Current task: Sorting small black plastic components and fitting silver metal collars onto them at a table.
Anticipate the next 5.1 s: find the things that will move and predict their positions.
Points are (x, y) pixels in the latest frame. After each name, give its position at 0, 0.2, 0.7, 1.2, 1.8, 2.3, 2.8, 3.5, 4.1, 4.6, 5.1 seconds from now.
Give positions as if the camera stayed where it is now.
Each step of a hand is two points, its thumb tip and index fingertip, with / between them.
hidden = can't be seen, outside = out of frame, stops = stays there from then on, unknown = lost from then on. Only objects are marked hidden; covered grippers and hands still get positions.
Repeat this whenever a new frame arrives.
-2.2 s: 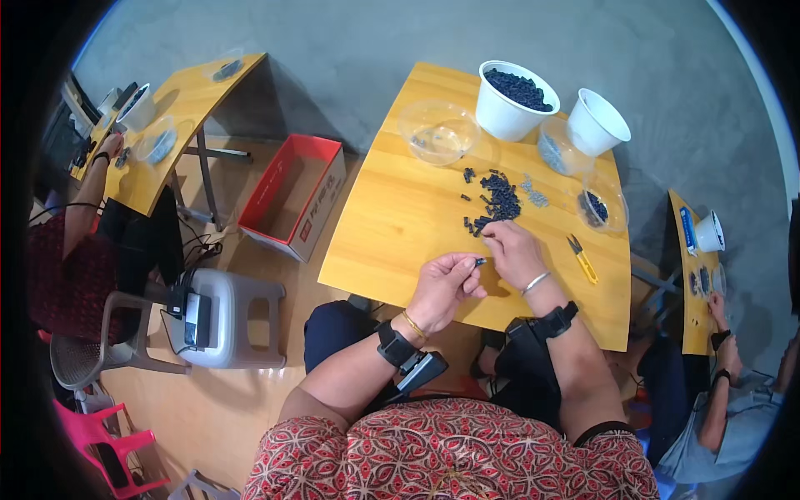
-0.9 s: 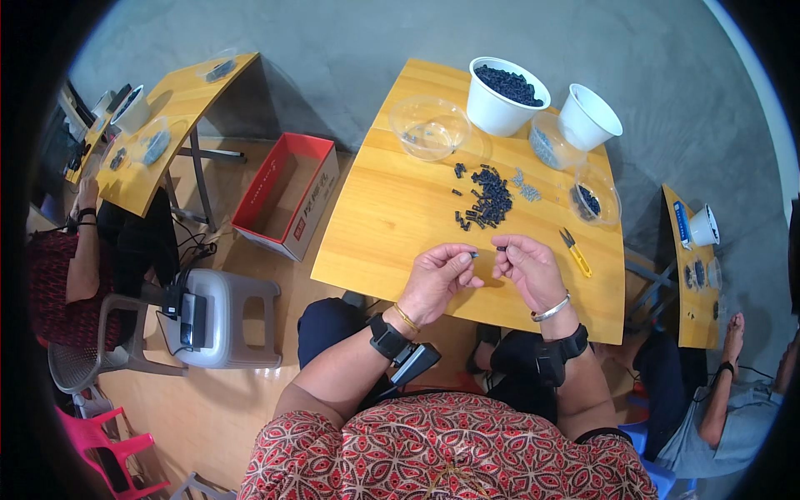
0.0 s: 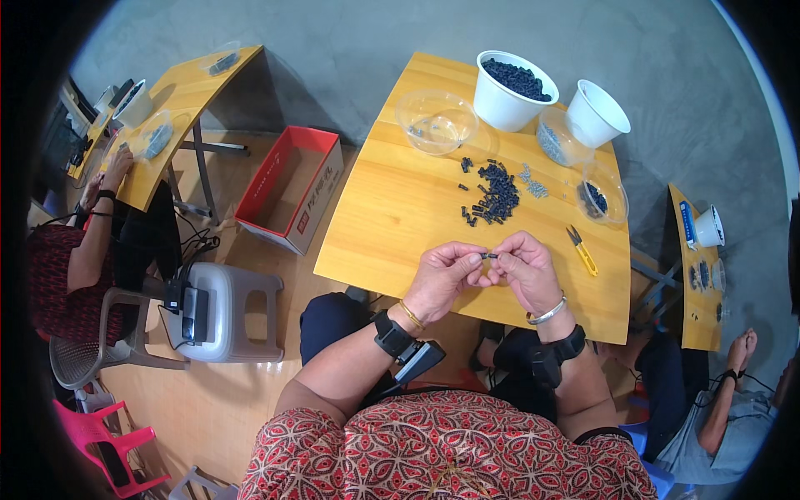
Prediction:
black plastic component with collar: (482, 255) (485, 261) (485, 264) (486, 263) (500, 275) hidden hidden (498, 262) (560, 330) (539, 318) hidden
small black plastic component: (492, 255) (493, 261) (489, 264) (490, 263) (504, 276) hidden hidden hidden (568, 330) hidden hidden
left hand: (474, 260)/(484, 254) (478, 264)/(487, 259) (479, 264)/(488, 261) (479, 262)/(487, 256) (496, 283)/(495, 276) (492, 286)/(487, 290) (487, 285)/(485, 290) (495, 276)/(484, 278) (545, 327)/(547, 329) (524, 318)/(529, 320) (494, 273)/(498, 276)
right hand: (500, 258)/(500, 253) (498, 262)/(500, 258) (491, 267)/(490, 267) (491, 269)/(490, 269) (508, 285)/(508, 282) (498, 240)/(497, 236) (495, 246)/(491, 248) (518, 247)/(517, 241) (575, 337)/(576, 335) (547, 327)/(548, 322) (591, 190)/(593, 182)

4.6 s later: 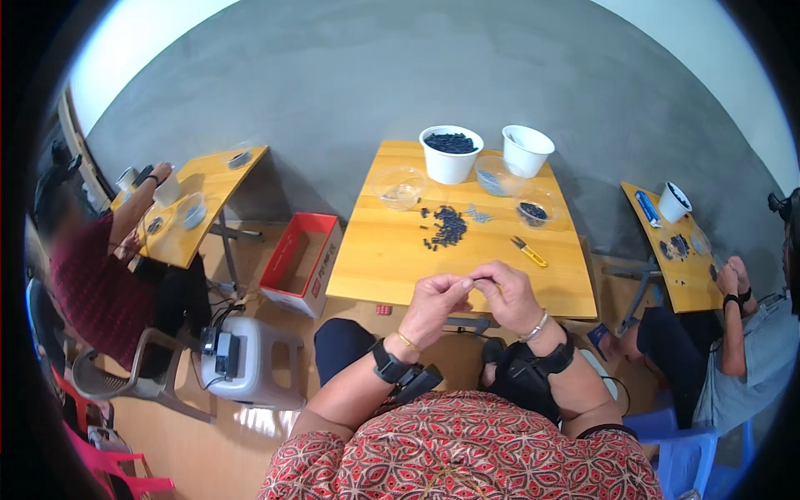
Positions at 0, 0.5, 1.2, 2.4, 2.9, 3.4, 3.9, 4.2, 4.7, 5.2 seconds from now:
left hand: (464, 284)/(471, 288) (453, 277)/(459, 281) (450, 279)/(457, 280) (448, 277)/(457, 276) (442, 272)/(449, 273) (442, 278)/(446, 276) (441, 277)/(444, 275) (434, 270)/(441, 266) (433, 269)/(439, 263) (440, 273)/(444, 265)
right hand: (479, 285)/(477, 279) (519, 203)/(520, 197) (458, 252)/(462, 250) (440, 244)/(440, 242) (450, 273)/(448, 267) (495, 245)/(495, 240) (512, 225)/(513, 223) (492, 235)/(494, 235) (459, 262)/(459, 259) (459, 260)/(455, 258)

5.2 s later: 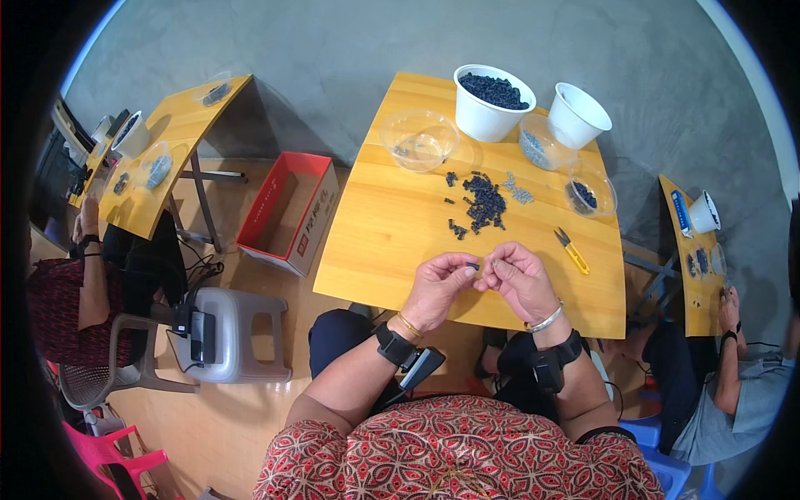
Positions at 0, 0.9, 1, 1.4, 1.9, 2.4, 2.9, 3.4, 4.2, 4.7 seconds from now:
silver metal collar: (488, 265) (488, 268) (487, 269) (481, 273) (478, 270) (475, 267) (471, 259) (471, 258) (478, 265) (479, 270)
right hand: (498, 265)/(492, 261) (496, 268)/(494, 264) (493, 270)/(492, 266) (484, 275)/(484, 271) (492, 286)/(480, 269) (465, 243)/(467, 238) (492, 262)/(490, 251) (498, 257)/(497, 252) (493, 260)/(487, 262) (486, 268)/(483, 267)

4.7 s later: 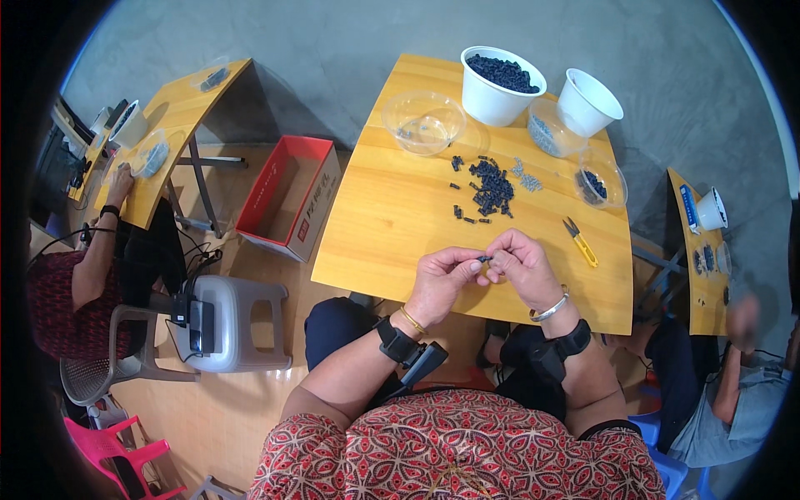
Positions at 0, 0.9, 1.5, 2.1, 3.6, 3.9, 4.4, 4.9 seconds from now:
small black plastic component: (481, 259) (484, 258) (491, 267) (496, 278) hidden hidden hidden (536, 311)
small black plastic component: (489, 257) (489, 257) (495, 267) hidden hidden hidden hidden (545, 310)
left hand: (476, 267)/(484, 258) (478, 265)/(484, 260) (481, 268)/(490, 262) (492, 285)/(494, 280) (487, 282)/(483, 283) (486, 284)/(483, 285) (514, 277)/(513, 287) (523, 319)/(530, 306)
right hand: (493, 257)/(489, 256) (500, 259)/(496, 251) (498, 274)/(500, 269) (510, 292)/(505, 287) (488, 243)/(489, 250) (489, 242)/(487, 247) (525, 298)/(531, 286) (553, 317)/(554, 312)

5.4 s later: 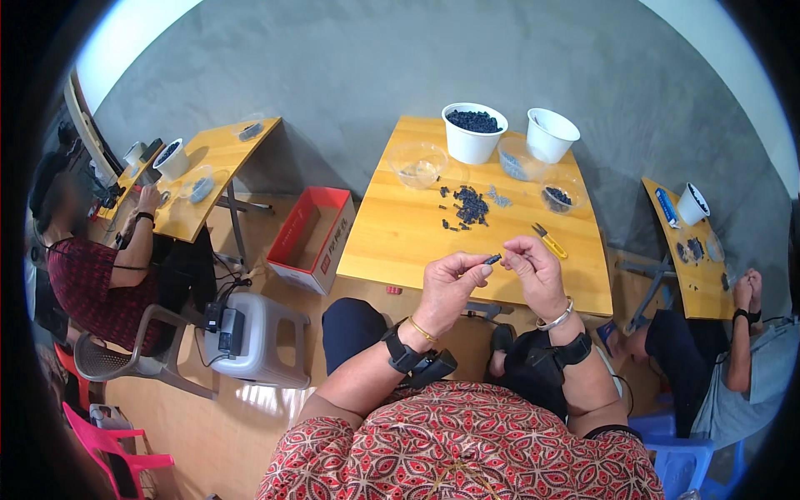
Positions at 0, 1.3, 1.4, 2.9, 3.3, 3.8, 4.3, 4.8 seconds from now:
yellow thread snips: (550, 241) (548, 241) (548, 241) (503, 273) (497, 276) (491, 271) (487, 267) (479, 266)
small black plastic component: (489, 261) (484, 258) (483, 258) (483, 257) (484, 259) (480, 256) (474, 248) (467, 253)
small black plastic component: (496, 257) (487, 255) (486, 255) (485, 254) (486, 258) (482, 255) (477, 247) (470, 252)
left hand: (486, 273)/(489, 261) (478, 263)/(486, 263) (477, 263)/(485, 262) (476, 265)/(484, 256) (477, 269)/(481, 257) (477, 266)/(480, 257) (470, 257)/(470, 257) (462, 264)/(464, 260)
right hand: (511, 259)/(507, 250) (552, 242)/(557, 236) (553, 247)/(558, 241) (511, 285)/(498, 258) (502, 289)/(492, 253) (499, 286)/(488, 249) (488, 282)/(483, 245) (479, 282)/(470, 257)

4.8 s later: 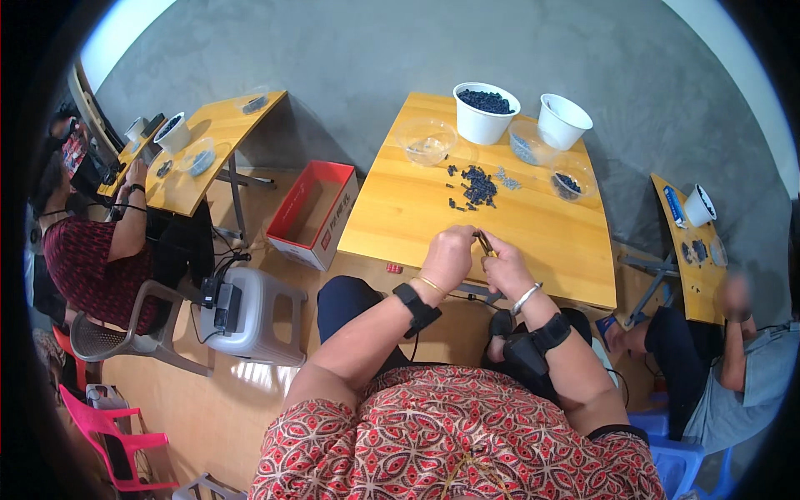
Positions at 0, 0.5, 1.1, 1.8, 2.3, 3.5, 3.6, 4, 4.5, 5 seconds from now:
yellow thread snips: (488, 247) (533, 225) (539, 220) stops
left hand: (470, 245)/(472, 240) (460, 238)/(467, 240) (470, 245)/(475, 241) (475, 259)/(477, 256) (484, 244)/(488, 243) (451, 234)/(450, 231) (452, 234)/(451, 231) (454, 235)/(453, 232) stops
right hand: (486, 264)/(478, 238) (530, 237)/(534, 220) (489, 248)/(488, 242) (483, 255)/(488, 259) (502, 250)/(500, 240) (479, 210)/(480, 203) (479, 209)/(481, 204) (490, 200)/(490, 200) (492, 204)/(493, 200) (484, 230)/(485, 227)

